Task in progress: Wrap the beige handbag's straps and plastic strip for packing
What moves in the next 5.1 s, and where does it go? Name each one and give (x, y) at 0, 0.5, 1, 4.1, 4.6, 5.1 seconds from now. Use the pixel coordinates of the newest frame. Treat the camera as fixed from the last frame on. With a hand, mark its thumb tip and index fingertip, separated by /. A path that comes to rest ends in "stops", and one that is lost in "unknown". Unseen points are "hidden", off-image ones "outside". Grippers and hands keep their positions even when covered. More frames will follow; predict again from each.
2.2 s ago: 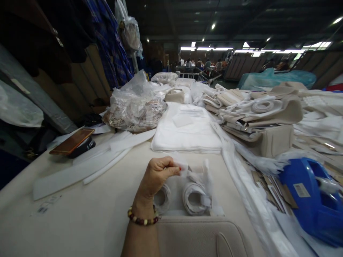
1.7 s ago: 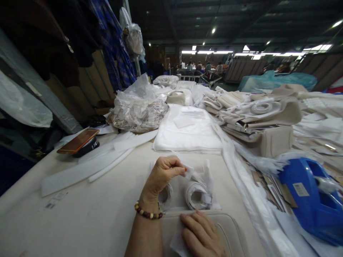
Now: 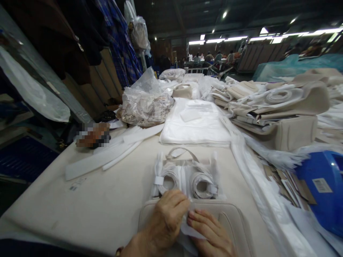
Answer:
translucent plastic strip: (186, 207) (188, 222) (187, 223) (189, 218) (186, 212) (187, 214)
left hand: (181, 207)/(192, 207) (192, 226)/(192, 209) (192, 229)/(192, 211) outside/(195, 214) (181, 230)/(190, 219) (183, 238)/(187, 237)

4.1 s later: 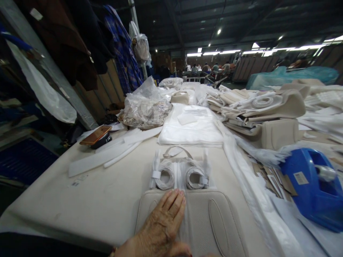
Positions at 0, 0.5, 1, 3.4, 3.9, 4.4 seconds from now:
translucent plastic strip: (183, 207) (180, 200) (182, 204) hidden hidden (181, 202)
left hand: (190, 252)/(188, 202) (176, 217)/(184, 208) (177, 223)/(181, 225) unknown

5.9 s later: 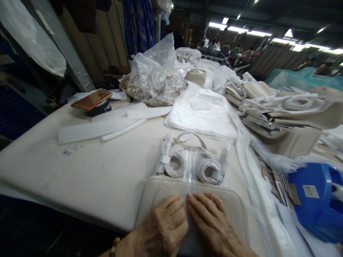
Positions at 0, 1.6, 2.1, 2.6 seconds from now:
right hand: (199, 226)/(185, 207) outside outside unknown

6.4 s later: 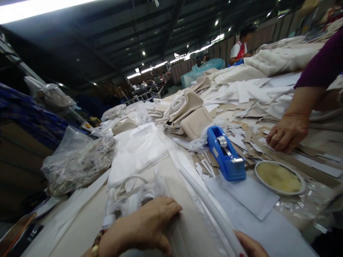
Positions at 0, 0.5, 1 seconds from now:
beige handbag with coiled straps: (147, 221) (154, 218) (150, 228)
translucent plastic strip: hidden (210, 224) (201, 236)
left hand: (170, 255)/(181, 213) (171, 254)/(180, 247) outside/(168, 254)

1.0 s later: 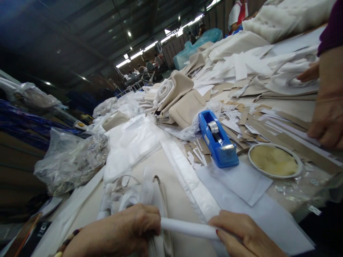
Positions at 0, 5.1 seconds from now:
beige handbag with coiled straps: (137, 225) (124, 256)
translucent plastic strip: (188, 228) (156, 239)
left hand: (142, 254)/(154, 248) outside/(100, 253)
right hand: (219, 232)/(209, 241) outside

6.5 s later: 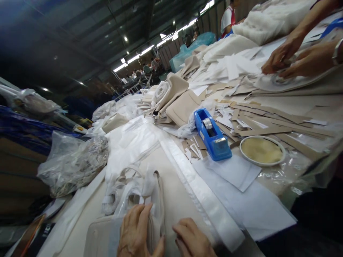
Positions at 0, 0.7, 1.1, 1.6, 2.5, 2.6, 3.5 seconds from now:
beige handbag with coiled straps: (129, 221) (123, 232) (120, 241) (117, 239) (114, 242) stops
translucent plastic strip: (153, 232) (135, 244) (128, 251) (124, 251) (117, 253) (117, 251) (120, 247)
left hand: (153, 232)/(151, 206) outside/(142, 249) outside outside outside outside outside

